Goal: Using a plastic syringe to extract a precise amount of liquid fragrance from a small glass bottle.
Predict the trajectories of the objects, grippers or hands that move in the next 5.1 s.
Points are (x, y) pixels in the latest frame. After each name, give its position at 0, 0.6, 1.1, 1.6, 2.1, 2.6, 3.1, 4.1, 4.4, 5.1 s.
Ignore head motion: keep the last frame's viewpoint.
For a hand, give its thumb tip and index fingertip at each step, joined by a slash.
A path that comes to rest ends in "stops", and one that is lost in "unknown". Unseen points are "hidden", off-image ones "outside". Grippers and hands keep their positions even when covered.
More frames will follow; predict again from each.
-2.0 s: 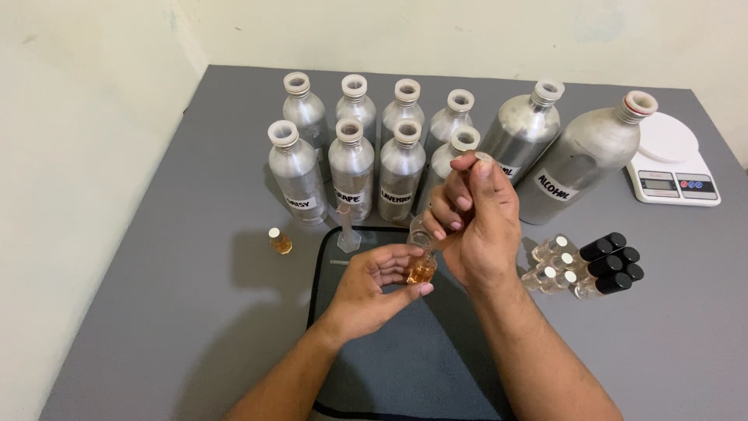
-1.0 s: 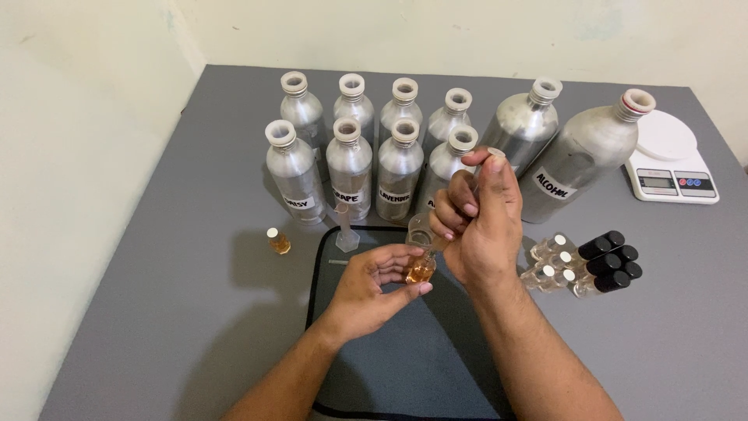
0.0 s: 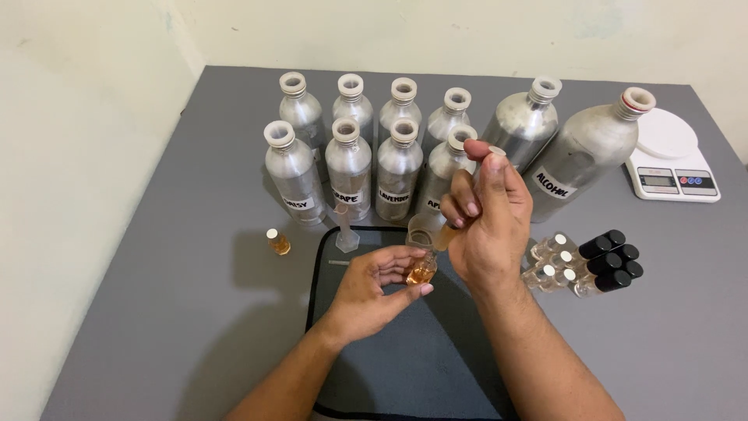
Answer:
clear plastic syringe: (466, 202) (468, 201) (462, 197) (485, 206) (499, 209) (506, 210) (515, 210) (528, 211) (528, 211) (523, 213)
left hand: (429, 288)/(426, 250) (430, 288)/(428, 251) (424, 283)/(418, 243) (419, 275)/(420, 244) (420, 277)/(424, 249) (419, 275)/(421, 247) (420, 275)/(421, 246) stops
right hand: (498, 159)/(469, 144) (503, 157)/(473, 144) (501, 155)/(470, 149) (559, 159)/(481, 196) (564, 169)/(511, 200) (570, 172)/(524, 203) (578, 175)/(536, 203) (579, 178)/(554, 206) (575, 179)/(556, 206) (566, 181)/(550, 201)

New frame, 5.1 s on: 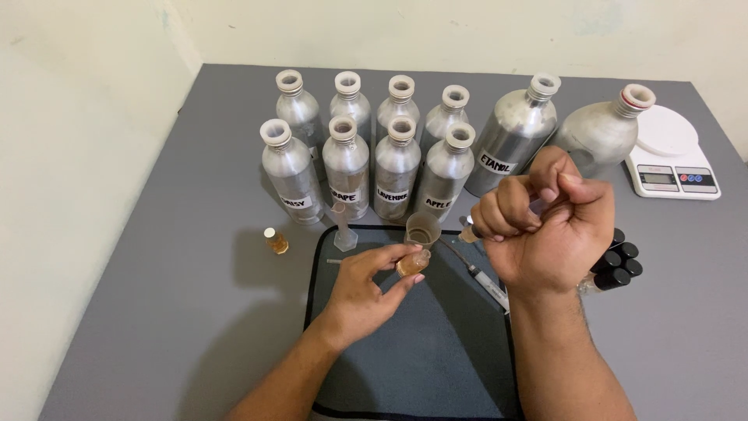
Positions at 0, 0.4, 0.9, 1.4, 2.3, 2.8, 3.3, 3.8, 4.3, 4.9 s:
clear plastic syringe: (520, 212) (509, 214) (505, 215) (508, 216) (504, 218) (489, 217) (424, 215) (433, 214) (438, 206) (451, 205)
right hand: (564, 179)/(548, 200) (547, 186)/(532, 201) (540, 190)/(524, 198) (544, 193)/(530, 199) (536, 200)/(526, 194) (513, 197)/(503, 194) (433, 192)/(404, 166) (446, 189)/(418, 183) (454, 168)/(434, 182) (476, 166)/(454, 181)

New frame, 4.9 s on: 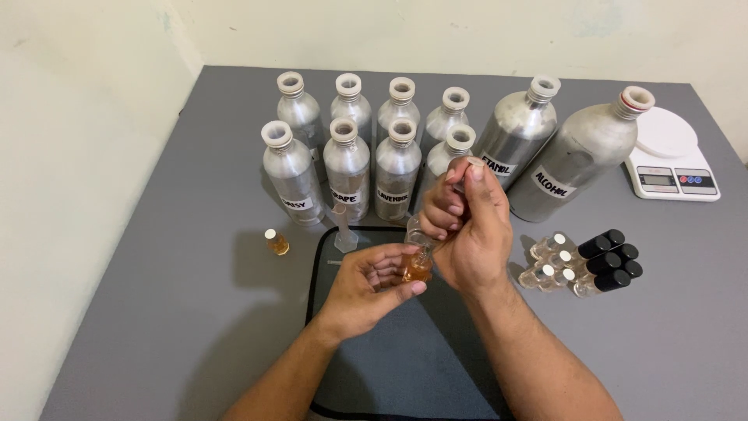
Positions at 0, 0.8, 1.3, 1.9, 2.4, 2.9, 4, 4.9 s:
clear plastic syringe: (450, 207) (457, 205) (459, 204) (462, 203) (464, 203) (466, 203) (469, 203) (472, 202)
right hand: (475, 168)/(453, 183) (489, 168)/(462, 178) (495, 167)/(470, 174) (502, 168)/(472, 168) (508, 168)/(475, 167) (511, 165)/(477, 178) (517, 166)/(478, 198) (524, 168)/(478, 201)

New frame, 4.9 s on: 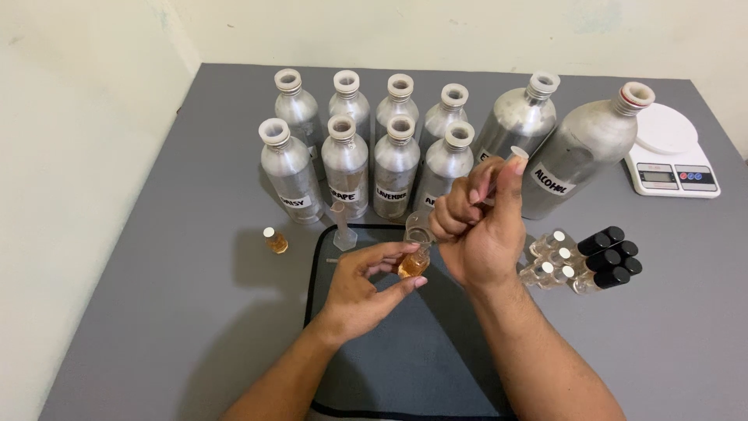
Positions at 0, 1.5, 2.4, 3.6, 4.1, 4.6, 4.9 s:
clear plastic syringe: (472, 200) (508, 209) (518, 211) (504, 216) (503, 219) (500, 219) (492, 218)
right hand: (525, 165)/(478, 198) (560, 177)/(522, 226) (568, 181)/(533, 226) (537, 188)/(520, 216) (535, 189)/(520, 210) (528, 189)/(517, 207) (520, 188)/(506, 202)

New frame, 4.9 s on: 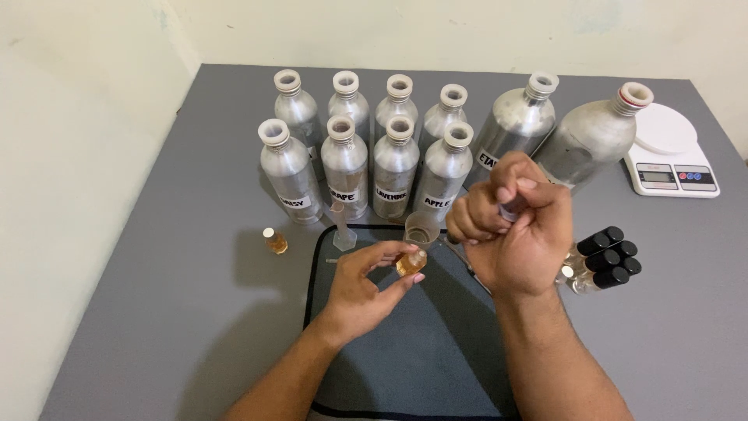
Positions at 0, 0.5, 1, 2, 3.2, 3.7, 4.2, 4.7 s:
clear plastic syringe: (491, 216) (431, 215) (428, 215) (444, 208) (456, 205) (461, 204) stops
right hand: (518, 186)/(505, 200) (442, 189)/(406, 192) (437, 195)/(407, 205) (465, 176)/(439, 199) (490, 171)/(456, 176) (497, 173)/(471, 181) (499, 170)/(469, 171) (503, 170)/(472, 191)

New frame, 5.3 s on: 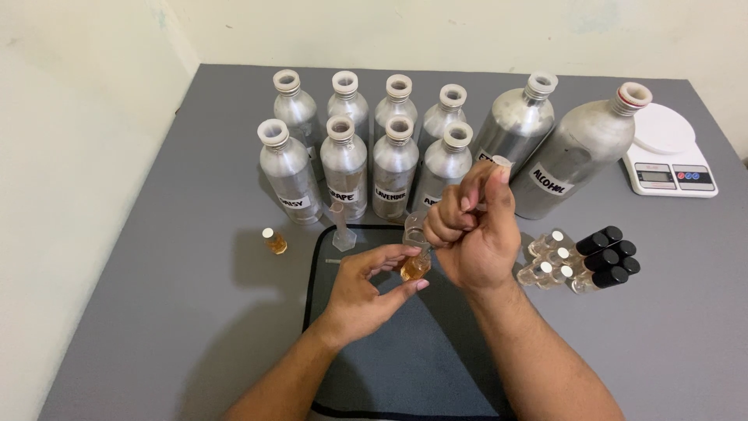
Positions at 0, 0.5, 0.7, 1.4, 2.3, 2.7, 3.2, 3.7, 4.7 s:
clear plastic syringe: (464, 206) (464, 206) (465, 205) (473, 204) (496, 216) (498, 219) (501, 221) stops
left hand: (426, 285)/(419, 248) (426, 283)/(421, 248) (423, 283)/(420, 248) (419, 280)/(417, 248) stops
right hand: (505, 172)/(471, 203) (506, 173)/(470, 210) (508, 171)/(469, 209) (535, 174)/(473, 209) (554, 190)/(506, 238) (557, 194)/(515, 240) (559, 201)/(522, 243) (554, 206)/(522, 244) (547, 208)/(525, 242)

